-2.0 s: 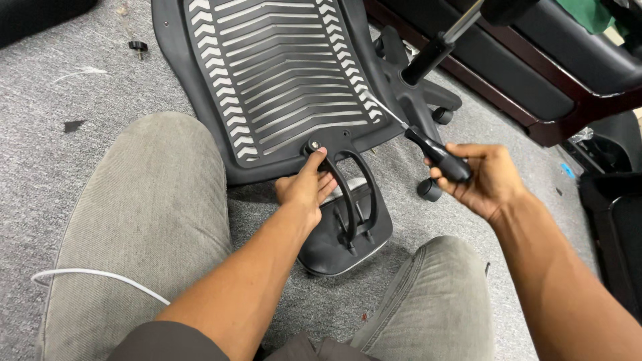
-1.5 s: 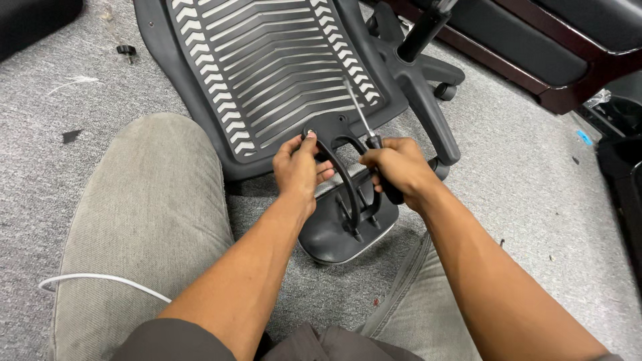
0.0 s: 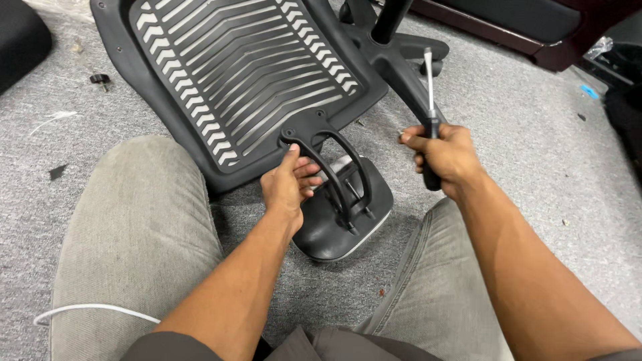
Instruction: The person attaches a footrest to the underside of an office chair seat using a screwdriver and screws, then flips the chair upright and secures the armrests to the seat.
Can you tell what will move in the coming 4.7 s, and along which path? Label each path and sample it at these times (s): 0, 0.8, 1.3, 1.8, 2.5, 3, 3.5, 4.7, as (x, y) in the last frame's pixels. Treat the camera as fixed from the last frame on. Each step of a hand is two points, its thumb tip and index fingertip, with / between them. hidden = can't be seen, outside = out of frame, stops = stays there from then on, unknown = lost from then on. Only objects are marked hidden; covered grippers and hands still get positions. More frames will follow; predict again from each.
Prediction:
long black-handled screwdriver: (431, 128) (554, 257) (508, 283) (496, 274) (541, 244) (463, 129) (357, 111) (307, 103)
black padded rest with curved bracket: (341, 204) (338, 201) (336, 202) (336, 205) (342, 203) (338, 206) (334, 215) (338, 208)
small silver screw: hidden hidden hidden hidden hidden hidden (327, 115) (284, 125)
left hand: (294, 146)/(308, 162) (282, 133)/(289, 158) (275, 131)/(271, 152) (281, 135)/(274, 153) (284, 136)/(282, 149) (285, 138)/(279, 146) (285, 139)/(284, 147) (284, 136)/(288, 144)
right hand: (406, 139)/(406, 137) (524, 254)/(527, 255) (490, 287)/(490, 292) (478, 279)/(487, 282) (519, 244)/(523, 246) (435, 138)/(444, 135) (332, 121)/(334, 123) (294, 123)/(302, 126)

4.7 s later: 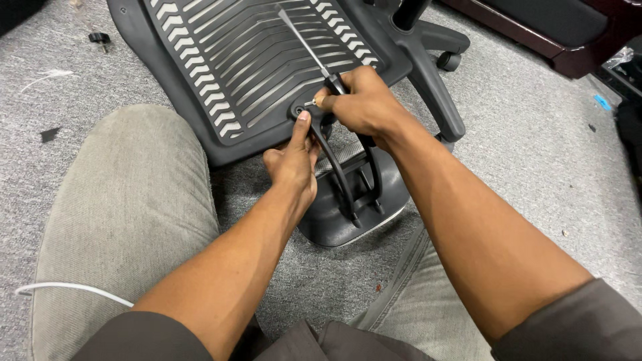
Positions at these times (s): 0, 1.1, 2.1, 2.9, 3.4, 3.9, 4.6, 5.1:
long black-handled screwdriver: (334, 83) (308, 81) (307, 85) (330, 79) (372, 109) (360, 103) (333, 66) (305, 69)
black padded rest with curved bracket: (351, 196) (352, 192) (348, 194) (347, 193) (349, 190) (354, 183) stops
small silver screw: (310, 102) (301, 107) hidden (301, 101) (301, 101) (301, 101) (301, 101) (296, 103)
left hand: (305, 116)/(306, 125) (303, 114)/(304, 123) (301, 111)/(306, 117) (321, 117)/(315, 117) (313, 109)/(312, 122) (314, 110)/(314, 117) (315, 112)/(311, 119) (314, 115)/(311, 120)
right hand: (319, 102)/(325, 106) (305, 102)/(312, 97) (306, 103)/(314, 96) (311, 91)/(330, 95) (348, 128)/(355, 111) (385, 124)/(371, 104) (376, 63)/(337, 50) (334, 66)/(308, 52)

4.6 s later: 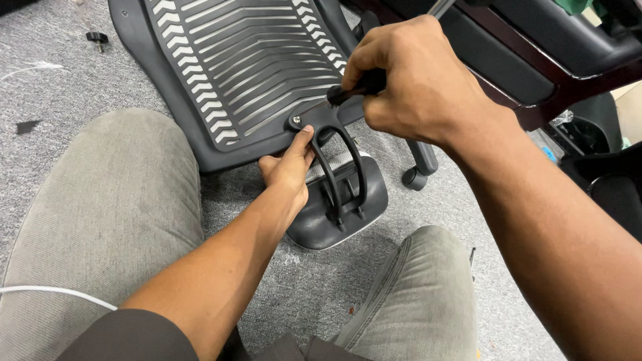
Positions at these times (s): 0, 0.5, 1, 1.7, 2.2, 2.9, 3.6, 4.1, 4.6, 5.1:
long black-handled screwdriver: (343, 93) (316, 92) (307, 79) (315, 86) (311, 90) (313, 84) stops
right hand: (382, 96)/(349, 80) (344, 93)/(321, 77) (307, 61)/(299, 22) (311, 52)/(359, 69) (309, 63)/(310, 31) (308, 48)/(330, 32) (308, 43)/(339, 40) (332, 68)/(342, 45) (310, 34)/(340, 35) (319, 56)/(335, 41)

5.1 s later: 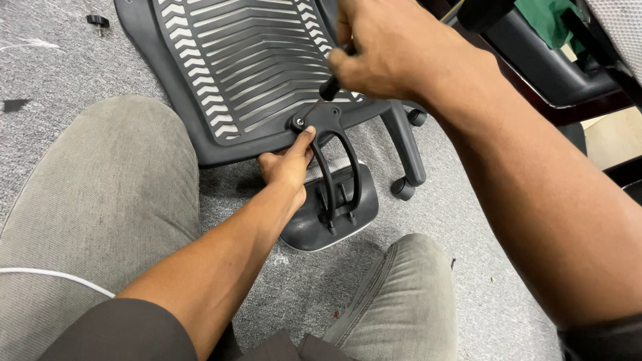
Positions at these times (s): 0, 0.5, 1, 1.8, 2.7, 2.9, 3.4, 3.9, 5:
long black-handled screwdriver: (331, 87) (333, 89) (334, 84) (328, 87) (327, 100) (337, 82) (333, 94) (336, 87) (332, 95)
small silver screw: (300, 121) (300, 123) (301, 122) (301, 124) (305, 115) (311, 108) (305, 115) stops
right hand: (336, 58)/(353, 45) (345, 63)/(355, 42) (328, 40)/(351, 43) (337, 62)/(335, 19) (331, 62)/(357, 71) (340, 71)/(341, 49) (340, 62)/(354, 62) (353, 85)/(344, 65) (340, 69)/(365, 61)

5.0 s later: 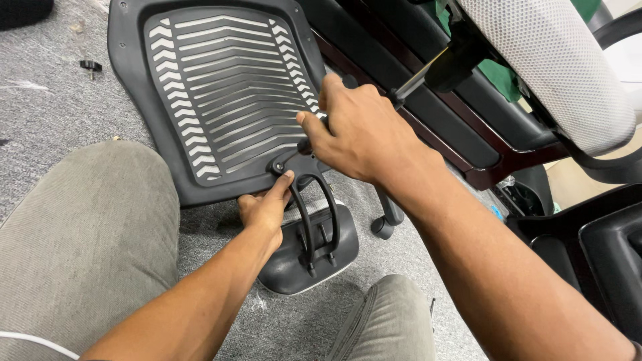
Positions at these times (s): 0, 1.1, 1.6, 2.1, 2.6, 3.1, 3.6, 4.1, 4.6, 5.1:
right hand: (314, 124)/(337, 116) (338, 145)/(320, 136) (319, 136)/(306, 118) (317, 121)/(341, 117) (323, 135)/(325, 110) (320, 145)/(314, 121) (316, 136)/(339, 136) (306, 114)/(334, 104) (321, 151)/(310, 136) (303, 135)/(305, 115)

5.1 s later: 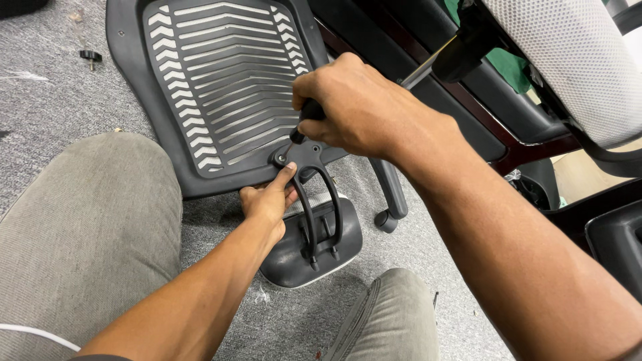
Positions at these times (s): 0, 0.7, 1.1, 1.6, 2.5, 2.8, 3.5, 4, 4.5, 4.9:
long black-handled screwdriver: (300, 131) (309, 138) (306, 135) (315, 135) (292, 139) (289, 151) (308, 137) (308, 130) (300, 131) (299, 132)
black padded rest with curved bracket: (314, 236) (311, 239) (316, 233) (316, 234) (317, 234) (319, 232) (317, 235) (309, 237) (301, 242) (302, 241)
left hand: (293, 167)/(287, 174) (293, 168)/(285, 172) (293, 166)/(287, 172) (293, 165)/(286, 170) (292, 162)/(281, 174) (291, 163)/(277, 177) (292, 163)/(276, 176) (288, 159)/(271, 178) (283, 155)/(267, 169) (284, 155)/(267, 171)
right hand: (306, 127)/(308, 106) (310, 117)/(340, 113) (311, 124)/(312, 107) (325, 135)/(329, 109) (304, 135)/(301, 119) (294, 126)/(319, 117) (317, 114)/(346, 121) (325, 133)/(313, 115) (313, 137)/(305, 118) (306, 136)/(301, 119)

